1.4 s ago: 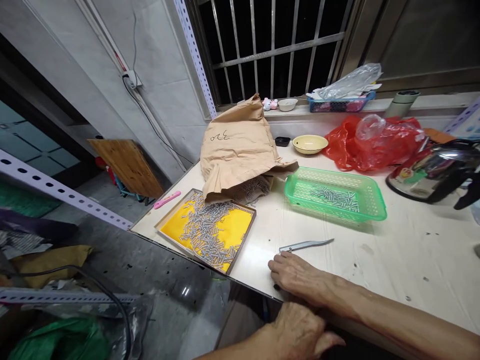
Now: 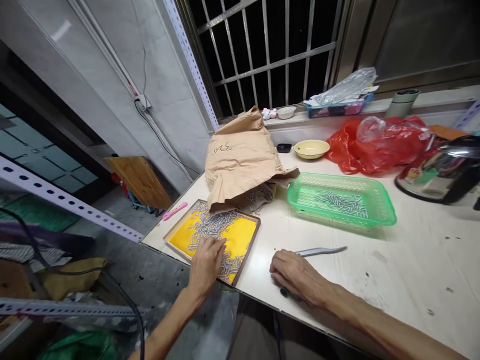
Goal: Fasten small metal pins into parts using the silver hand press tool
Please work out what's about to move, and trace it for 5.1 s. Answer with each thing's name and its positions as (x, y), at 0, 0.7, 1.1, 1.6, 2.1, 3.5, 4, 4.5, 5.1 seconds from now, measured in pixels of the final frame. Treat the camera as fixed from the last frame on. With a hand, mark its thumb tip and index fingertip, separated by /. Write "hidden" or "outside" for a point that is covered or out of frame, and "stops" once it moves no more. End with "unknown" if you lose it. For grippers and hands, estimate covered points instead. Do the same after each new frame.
silver hand press tool: (300, 264) (305, 271) (305, 271) (308, 268) (309, 269) (315, 274) (313, 262) (301, 265) (300, 266)
small metal pin: hidden (234, 242) (288, 266) (290, 271) (292, 276) hidden hidden hidden hidden
left hand: (226, 248)/(231, 243) (244, 242)/(245, 245) (290, 267)/(286, 272) (292, 274)/(286, 280) (300, 279)/(285, 281) (321, 285)/(325, 263) (323, 267)/(316, 266) (325, 285)/(330, 268) (346, 358)/(351, 347)
right hand: (276, 272)/(276, 275) (329, 265)/(322, 259) (331, 289)/(328, 293) (333, 289)/(329, 293) (331, 292)/(325, 252) (331, 294)/(325, 265) (321, 263)/(330, 267) (329, 257)/(323, 251) (295, 287)/(292, 288)

